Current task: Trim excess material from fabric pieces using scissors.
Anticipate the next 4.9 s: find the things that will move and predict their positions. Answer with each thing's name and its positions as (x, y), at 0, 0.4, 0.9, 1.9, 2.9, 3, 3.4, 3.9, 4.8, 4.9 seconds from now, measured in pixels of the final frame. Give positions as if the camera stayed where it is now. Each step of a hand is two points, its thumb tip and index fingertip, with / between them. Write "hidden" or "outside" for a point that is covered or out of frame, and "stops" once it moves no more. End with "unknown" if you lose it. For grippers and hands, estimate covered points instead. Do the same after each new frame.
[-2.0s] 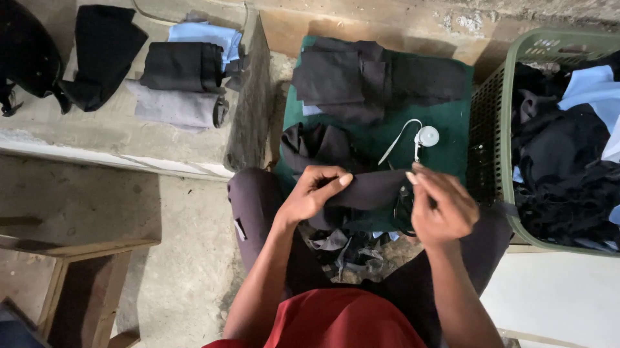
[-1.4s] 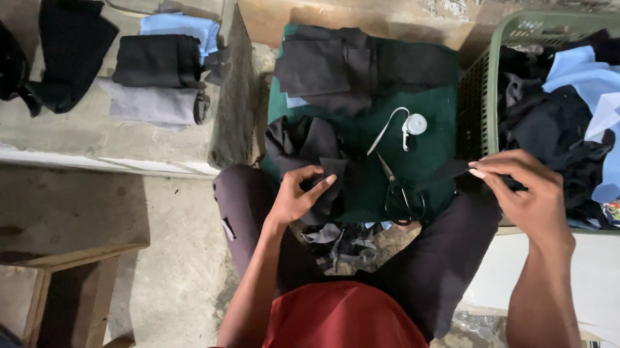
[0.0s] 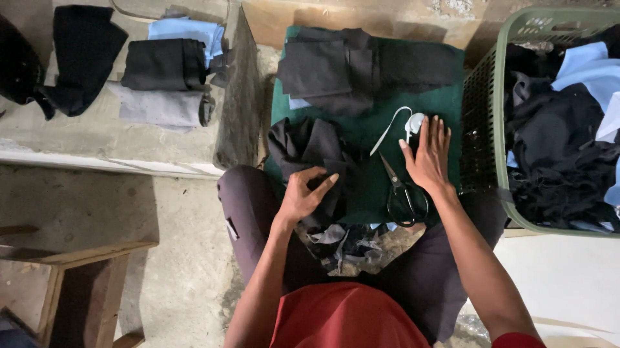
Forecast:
large dark grey fabric scrap: (313, 158) (311, 157) (314, 158) (326, 168) (335, 151) (341, 151) (348, 144) (395, 138) (399, 166) (398, 166)
round white tape measure: (416, 123) (413, 122) (398, 105) stops
left hand: (333, 177)/(330, 179) (333, 177)/(330, 180) (334, 174)/(333, 178) (329, 186)/(318, 193) (319, 93)/(338, 92) (311, 83)/(328, 87) (396, 184)/(376, 148) (295, 143)/(318, 140) (354, 195)/(371, 199) (357, 202)/(373, 193)
right hand: (400, 142)/(426, 119) (405, 128)/(415, 108) (383, 109)/(399, 94) (404, 123)/(409, 118) (371, 160)/(380, 174) (376, 150)/(386, 167) (417, 96)/(409, 110) (574, 68)/(550, 107) (524, 64)/(506, 75) (510, 57)/(500, 62)

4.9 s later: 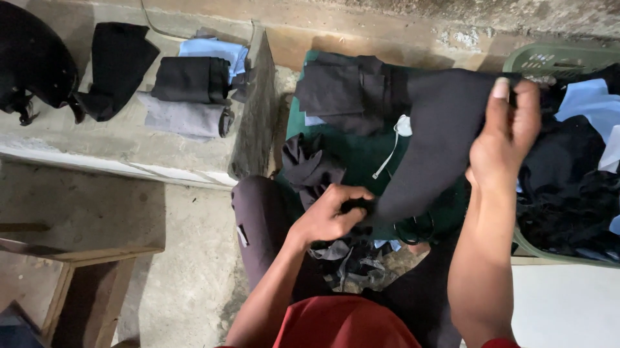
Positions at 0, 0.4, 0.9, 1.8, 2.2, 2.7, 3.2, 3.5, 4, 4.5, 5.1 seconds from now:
large dark grey fabric scrap: (402, 179) (373, 170) (334, 178) (333, 176) (331, 173) (326, 172) (322, 172) stops
black-handled scissors: (412, 227) (412, 227) (412, 227) (415, 231) (425, 273) (398, 252) (391, 244) (388, 243) stops
left hand: (362, 211)/(378, 203) (386, 232)/(391, 222) (378, 216)/(380, 202) (376, 210)/(372, 200) (380, 211)/(371, 201) (378, 220)/(377, 208) (376, 222)/(377, 207) (376, 223)/(378, 203) stops
right hand: (505, 84)/(497, 88) (398, 85)/(397, 71) (397, 154)/(398, 152) (404, 246)/(416, 226) (435, 293)/(403, 270) (398, 272)/(385, 254) (390, 264)/(374, 241) (384, 261)/(372, 246) (387, 263)/(372, 245) (385, 258)/(372, 244) (387, 263)/(376, 248)

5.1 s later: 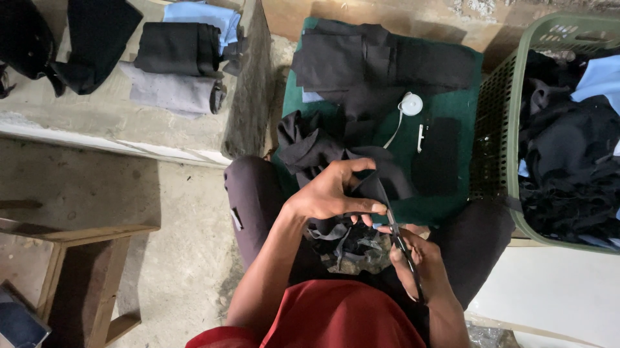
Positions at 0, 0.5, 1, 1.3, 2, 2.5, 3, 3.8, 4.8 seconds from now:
black-handled scissors: (396, 232) (398, 231) (396, 228) (396, 228) (396, 230) (394, 231) (394, 233) (414, 204) (413, 219)
left hand: (380, 213)/(388, 188) (384, 218)/(390, 193) (382, 219)/(391, 194) (381, 221)/(388, 194) (381, 222)/(388, 195) (380, 220)/(387, 191) (380, 222)/(386, 193) (373, 203)/(385, 159) (390, 205)/(398, 144)
right hand: (392, 250)/(379, 233) (395, 248)/(380, 242) (390, 245)/(387, 256) (390, 245)/(384, 252) (387, 242)/(378, 234) (384, 238)/(371, 231) (383, 240)/(371, 231) (400, 199)/(417, 201) (388, 175)/(386, 184)

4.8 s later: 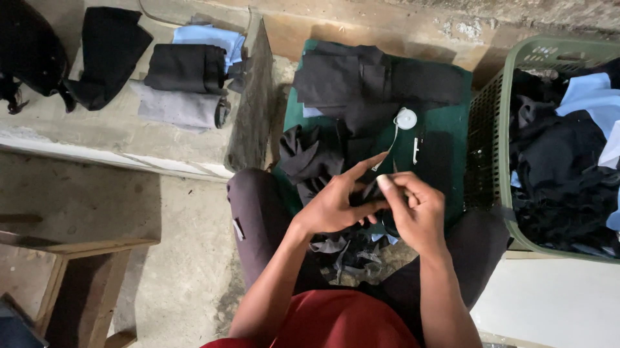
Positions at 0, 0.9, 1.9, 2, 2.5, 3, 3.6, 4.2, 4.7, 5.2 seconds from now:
large dark grey fabric scrap: (318, 168) (320, 175) (306, 177) (306, 180) (300, 165) (310, 171) (301, 164) stops
long dark grey fabric strip: hidden (450, 163) (485, 142) (484, 147) (462, 157) (441, 176) (424, 185) (381, 220) (387, 222) (424, 192)
left hand: (385, 207)/(391, 150) (394, 221)/(386, 179) (221, 132)/(227, 158) (213, 137)/(221, 161) (379, 185)/(363, 151) (393, 183)/(390, 194) (362, 225)/(332, 220) (390, 236)/(369, 237) (366, 228)/(362, 216) (335, 208)/(316, 198)
right hand: (383, 180)/(381, 189) (517, 127)/(514, 134) outside outside (537, 133)/(525, 139) (493, 130)/(495, 140) (508, 123)/(505, 139) (369, 232)/(363, 202) (403, 217)/(404, 226) (542, 183)/(540, 200)

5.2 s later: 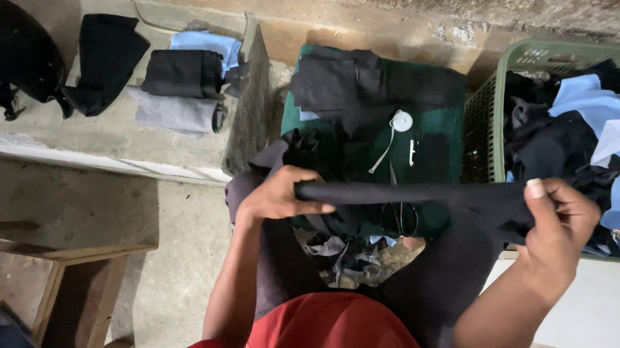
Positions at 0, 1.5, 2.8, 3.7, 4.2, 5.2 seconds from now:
long dark grey fabric strip: (417, 194) (350, 178) (351, 177) (348, 179) (342, 175) (356, 171)
left hand: (330, 211)/(310, 201) (273, 130)/(251, 107) (232, 123)/(222, 123) (324, 174)/(316, 177) (381, 189)/(400, 195) (369, 180)/(367, 143)
right hand: (532, 184)/(530, 201) (414, 231)/(431, 242) (464, 233)/(467, 236) (414, 194)/(409, 212) (380, 196)/(382, 209) (421, 191)/(415, 197)

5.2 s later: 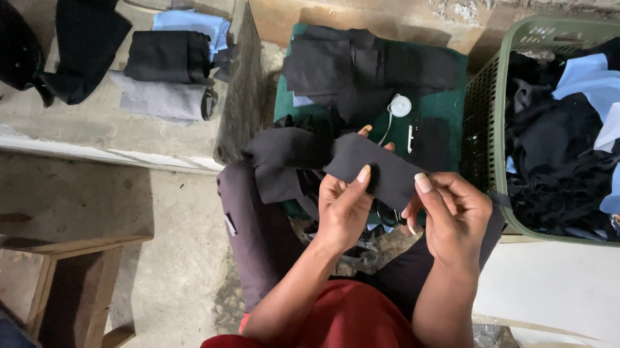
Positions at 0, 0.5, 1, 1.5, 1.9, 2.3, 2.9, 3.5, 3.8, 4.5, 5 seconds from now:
long dark grey fabric strip: (354, 159) (356, 172) (358, 173) (326, 163) (338, 172) (364, 189) (368, 186) (375, 195) (381, 197) (390, 227) (400, 237)
small white stick: (410, 138) (410, 138) (410, 138) (410, 138) (410, 138) (410, 138) (410, 138) (410, 138) (410, 138) (409, 131) (410, 123)
left hand: (367, 170)/(365, 130) (327, 153)/(335, 122) (328, 155)/(331, 123) (345, 166)/(344, 128) (387, 191)/(390, 151) (330, 149)/(338, 124) (307, 134)/(318, 107) (356, 177)/(372, 164) (372, 189)/(387, 181) (399, 215)/(404, 211) (413, 226)/(413, 222)
right hand: (421, 180)/(415, 186) (452, 199)/(449, 201) (469, 204)/(467, 210) (440, 200)/(444, 189) (384, 203)/(387, 203) (420, 231)/(432, 246) (445, 236)/(479, 252) (387, 233)/(406, 247) (390, 218)/(386, 197) (406, 126)/(419, 129) (408, 122)/(414, 124)

